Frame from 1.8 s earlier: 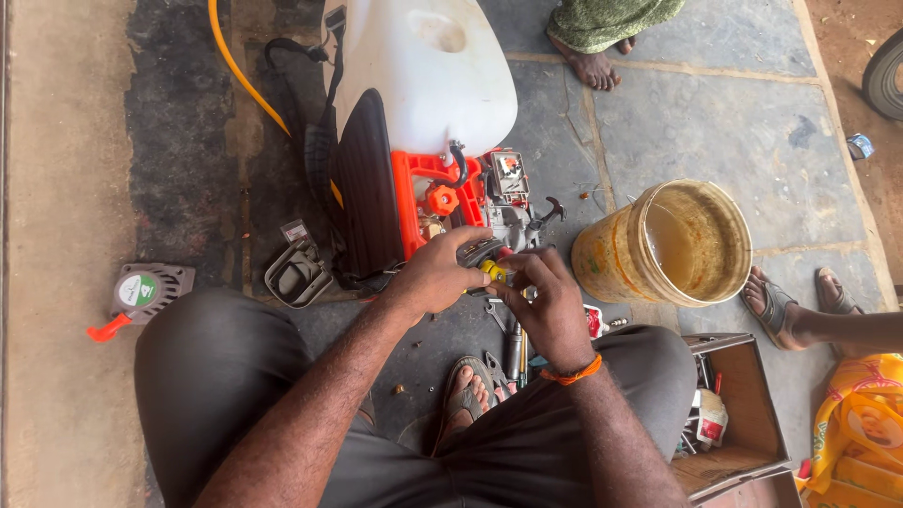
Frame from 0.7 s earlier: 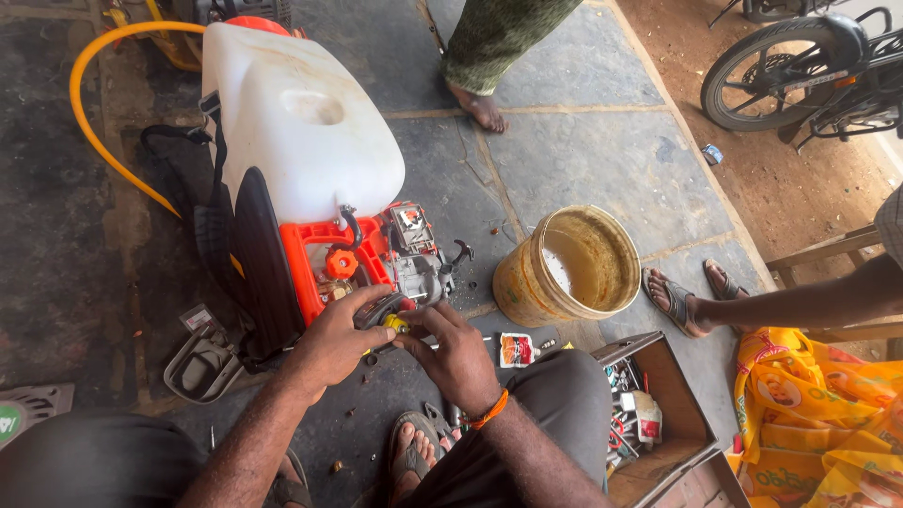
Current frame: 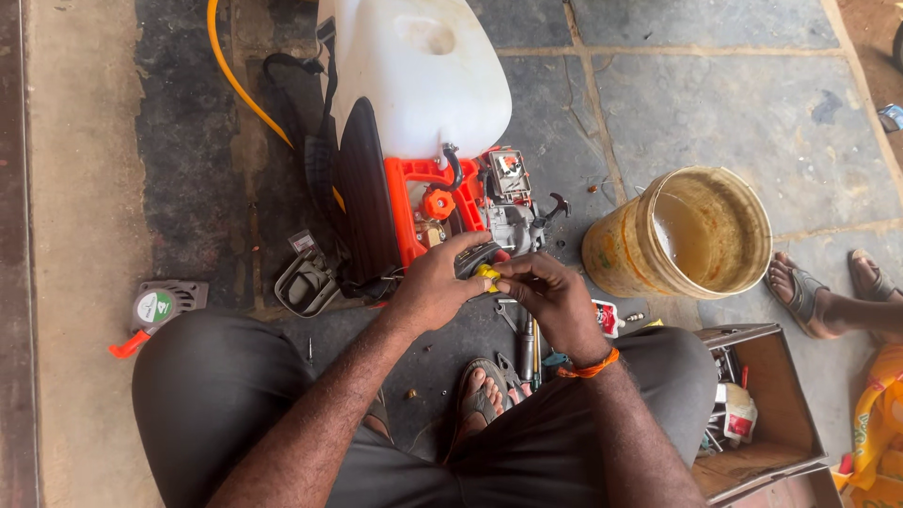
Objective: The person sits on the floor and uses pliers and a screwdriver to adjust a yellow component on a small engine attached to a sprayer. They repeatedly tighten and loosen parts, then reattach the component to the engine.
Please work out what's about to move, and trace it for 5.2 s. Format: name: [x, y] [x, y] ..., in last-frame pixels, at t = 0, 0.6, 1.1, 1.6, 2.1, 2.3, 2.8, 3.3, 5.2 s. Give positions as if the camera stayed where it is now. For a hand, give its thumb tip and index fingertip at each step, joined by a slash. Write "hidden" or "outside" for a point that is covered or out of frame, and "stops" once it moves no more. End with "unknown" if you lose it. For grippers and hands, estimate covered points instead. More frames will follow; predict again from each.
grey throttle control with yellow lever: [483, 265] [483, 256] [484, 261] [487, 276] [508, 273] [511, 253] [488, 250] [438, 250] hidden
left hand: [490, 286]/[485, 235] [493, 263]/[473, 227] [483, 269]/[472, 225] [482, 296]/[467, 236] [508, 296]/[484, 251] [518, 279]/[479, 228] [472, 274]/[483, 223] [404, 250]/[432, 233] unknown
right hand: [503, 289]/[499, 272] [494, 266]/[487, 228] [492, 271]/[481, 227] [489, 306]/[490, 237] [509, 297]/[521, 240] [516, 273]/[522, 234] [465, 275]/[502, 223] [429, 318]/[460, 251] [584, 490]/[587, 493]

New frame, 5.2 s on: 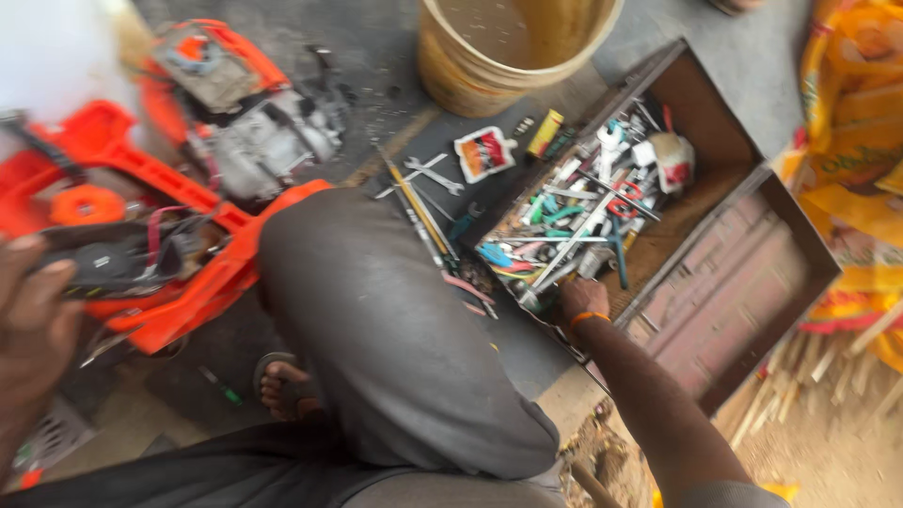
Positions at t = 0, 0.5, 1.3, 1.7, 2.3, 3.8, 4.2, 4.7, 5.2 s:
grey throttle control with yellow lever: hidden [196, 236] [204, 257] [206, 258] [208, 261] [209, 236] [214, 239] [211, 238] [206, 255]
right hand: [564, 301]/[569, 300] [584, 257]/[591, 252] [206, 249]/[196, 232] [207, 259]/[202, 244] [200, 258]/[199, 248] [392, 320]/[394, 316] [389, 326]/[390, 324] [213, 226]/[195, 218] [211, 250]/[204, 238]

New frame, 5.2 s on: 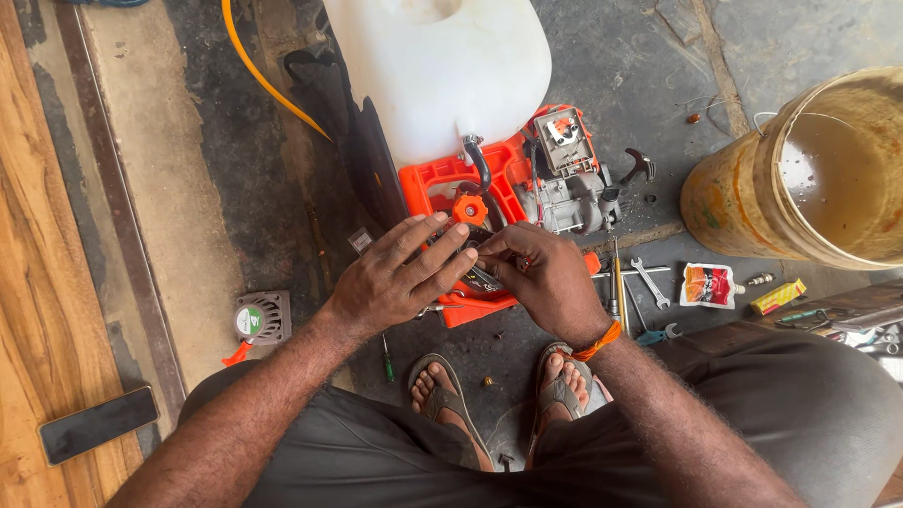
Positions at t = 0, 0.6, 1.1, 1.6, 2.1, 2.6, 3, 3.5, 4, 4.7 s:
grey throttle control with yellow lever: [478, 267] [476, 270] [479, 265] [484, 262] [477, 266] [477, 265] [483, 262] [490, 258] [488, 259] [495, 241]
left hand: [450, 269]/[469, 250] [447, 271]/[466, 250] [450, 268]/[469, 248] [452, 263]/[474, 240] [443, 262]/[468, 242] [446, 263]/[470, 244] [457, 262]/[478, 238] [464, 260]/[484, 234] [454, 255]/[481, 229] [489, 268]/[470, 219]
right hand: [485, 265]/[484, 253] [478, 262]/[476, 250] [483, 260]/[482, 246] [487, 255]/[486, 243] [478, 244]/[490, 245] [474, 254]/[486, 247] [486, 248]/[488, 237] [496, 250]/[492, 236] [489, 245]/[490, 235] [528, 182]/[524, 181]

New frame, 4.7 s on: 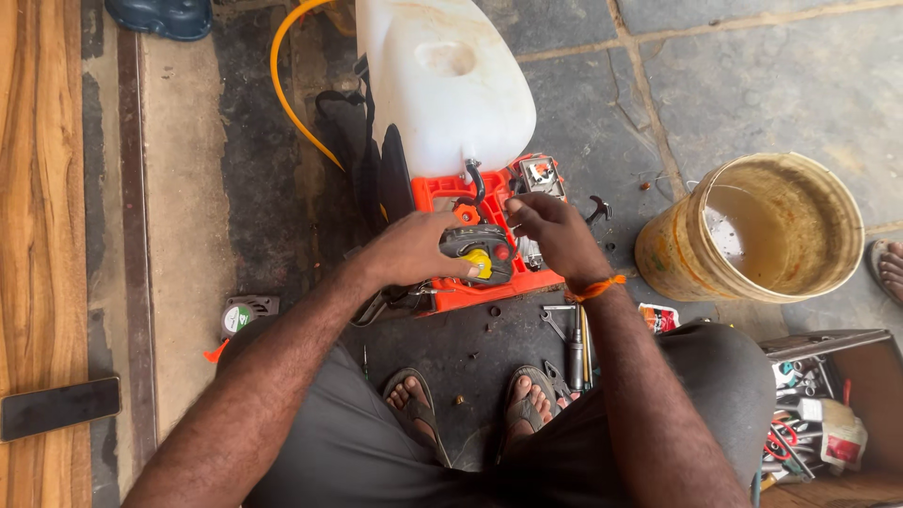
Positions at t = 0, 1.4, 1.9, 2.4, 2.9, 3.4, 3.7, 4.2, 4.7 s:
grey throttle control with yellow lever: [480, 257] [506, 262] [510, 259] [510, 258] [457, 261] [444, 262] [435, 257] [436, 252] [472, 256]
left hand: [473, 278]/[459, 238] [505, 236]/[506, 226] [506, 238]/[507, 225] [519, 266]/[492, 226] [464, 271]/[460, 230] [444, 280]/[445, 230] [432, 279]/[437, 229] [433, 264]/[435, 219] [472, 269]/[465, 220]
right hand: [512, 208]/[507, 211] [494, 296]/[492, 268] [504, 293]/[508, 256] [679, 326]/[687, 284] [571, 407]/[575, 399] [568, 407]/[578, 398] [554, 441]/[572, 419] [549, 401]/[553, 394] [551, 376]/[554, 366]

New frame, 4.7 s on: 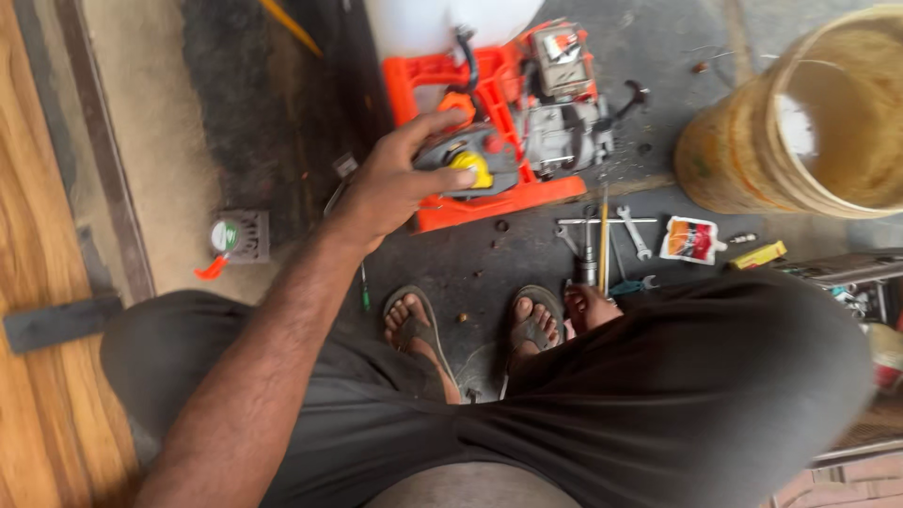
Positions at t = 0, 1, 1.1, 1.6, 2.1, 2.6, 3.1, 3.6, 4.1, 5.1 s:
grey throttle control with yellow lever: [470, 164] [417, 159] [413, 156] [423, 159] [489, 173] [512, 166] [523, 164] [527, 163] stops
long T-handle socket wrench: [744, 368] [744, 368] [744, 368] [747, 363] [867, 422] [792, 194] [615, 215] [518, 275] [415, 339] [448, 347]
pink-handled pliers: [580, 324] [598, 334] [598, 334] [598, 334] hidden hidden hidden hidden hidden hidden
left hand: [469, 180]/[463, 118] [406, 179]/[411, 122] [403, 180]/[406, 125] [413, 182]/[417, 117] [493, 188]/[492, 128] [521, 183]/[510, 125] [524, 192]/[516, 119] [527, 187]/[521, 119] [527, 186]/[521, 120] [534, 185]/[526, 116]
right hand: [563, 294]/[568, 284] [608, 341]/[614, 333] [687, 359]/[690, 357] [679, 345]/[678, 345] outside outside outside outside [888, 349]/[818, 300] [745, 432]/[748, 338]

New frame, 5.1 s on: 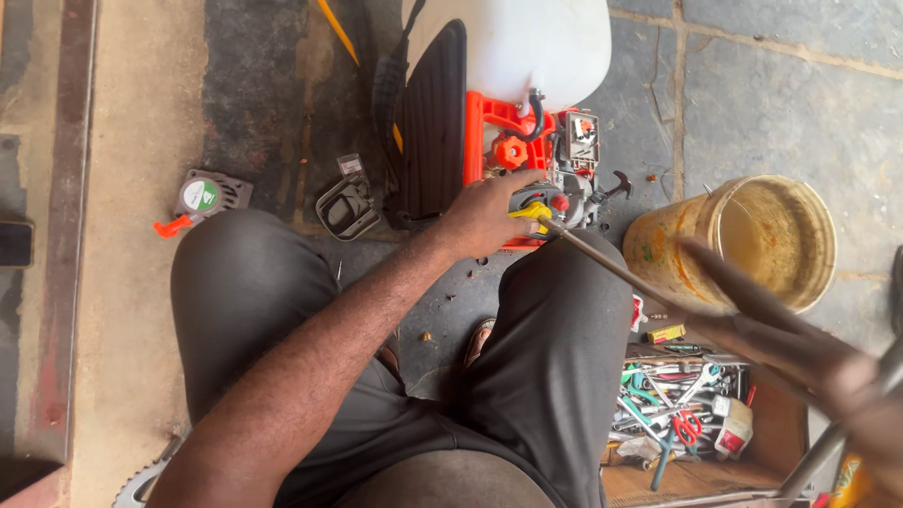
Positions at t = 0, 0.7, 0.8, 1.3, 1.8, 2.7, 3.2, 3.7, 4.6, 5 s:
grey throttle control with yellow lever: [538, 210] [540, 211] [540, 211] [541, 212] [544, 212] [535, 213] [526, 215] [522, 213] [524, 210] [516, 209]
long T-handle socket wrench: [677, 308] [680, 303] [663, 319] [694, 320] [679, 306] [695, 343] [600, 328] [519, 315] stops
left hand: [536, 230]/[541, 172] [534, 227]/[548, 176] [538, 225]/[550, 172] [540, 229]/[552, 177] [539, 229]/[552, 177] [529, 236]/[544, 178] [488, 240]/[519, 179] [501, 252]/[512, 183] [537, 180]/[507, 180] [503, 243]/[509, 155]
right hand: [742, 429]/[742, 366] [790, 466]/[771, 378] [728, 461]/[718, 376] [801, 403]/[752, 373] [762, 415]/[758, 350] [821, 393]/[735, 371] [594, 391]/[575, 393] [698, 332]/[739, 323] [516, 246]/[541, 180] [504, 249]/[528, 176]

